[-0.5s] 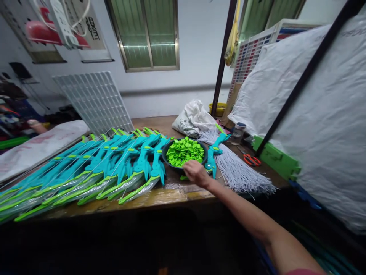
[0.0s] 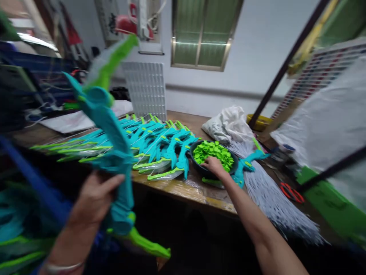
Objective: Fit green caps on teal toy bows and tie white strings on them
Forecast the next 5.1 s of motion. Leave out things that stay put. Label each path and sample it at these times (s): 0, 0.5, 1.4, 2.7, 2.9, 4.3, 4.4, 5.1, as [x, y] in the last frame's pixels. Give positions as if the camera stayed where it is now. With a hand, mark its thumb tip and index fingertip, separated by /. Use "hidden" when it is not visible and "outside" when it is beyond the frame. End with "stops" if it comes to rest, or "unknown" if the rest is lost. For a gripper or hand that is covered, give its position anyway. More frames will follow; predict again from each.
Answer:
teal toy bow with green limbs: hidden [148, 189] [166, 190] [168, 194] [167, 199] [151, 190] [151, 188] [163, 196]
small green cap: hidden hidden [171, 193] [169, 199] [167, 205] hidden hidden hidden
right hand: [201, 164]/[205, 166] [210, 156]/[211, 159] [174, 199]/[176, 198] [175, 207]/[176, 192] [172, 210]/[183, 177] [216, 165]/[213, 163] [219, 163]/[216, 162] [214, 167]/[217, 164]

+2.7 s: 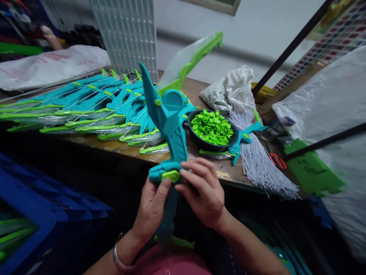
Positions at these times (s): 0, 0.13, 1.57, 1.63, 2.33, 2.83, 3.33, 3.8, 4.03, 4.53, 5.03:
teal toy bow with green limbs: [168, 171] [168, 175] [146, 164] [146, 162] [161, 169] [162, 167] [180, 167] [182, 172] [185, 171] [185, 172] [182, 176]
small green cap: hidden hidden hidden hidden hidden hidden [205, 153] [192, 179] [190, 177] [191, 176] [188, 181]
left hand: [167, 177]/[169, 167] [164, 182]/[166, 171] [149, 163]/[148, 155] [148, 162]/[146, 158] [163, 177]/[157, 161] [162, 175]/[157, 161] [181, 171]/[178, 161] [183, 179]/[181, 168] [186, 178]/[184, 166] [187, 179]/[185, 167] [187, 183]/[183, 171]
right hand: [179, 184]/[181, 170] [176, 190]/[189, 152] [217, 137]/[213, 135] [219, 135]/[216, 134] [212, 139]/[215, 136] [218, 125]/[219, 126] [205, 157]/[203, 142] [196, 180]/[198, 175] [195, 177]/[197, 178] [195, 177]/[198, 178] [190, 179]/[189, 165]

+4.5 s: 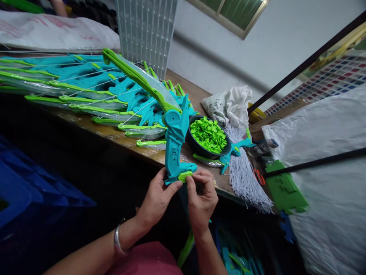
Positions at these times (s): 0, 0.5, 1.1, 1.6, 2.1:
teal toy bow with green limbs: [180, 171] [177, 175] [181, 178] [182, 187] [180, 185]
small green cap: [185, 176] [182, 180] [185, 183] [187, 193] [184, 191]
left hand: [181, 179]/[179, 167] [181, 183]/[178, 170] [185, 185]/[182, 171] [186, 196]/[186, 183] [183, 192]/[181, 182]
right hand: [189, 178]/[192, 179] [185, 179]/[185, 165] [188, 183]/[187, 167] [191, 198]/[189, 177] [185, 192]/[187, 181]

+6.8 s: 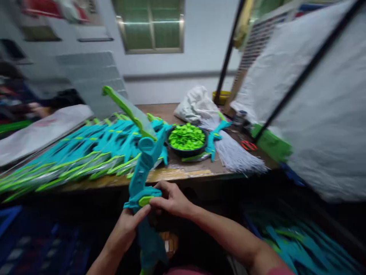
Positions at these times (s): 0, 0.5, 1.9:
teal toy bow with green limbs: [143, 199] hidden [155, 180]
small green cap: [146, 201] hidden [155, 181]
right hand: [148, 202]/[152, 196] [215, 174]/[214, 175] [188, 201]/[183, 209]

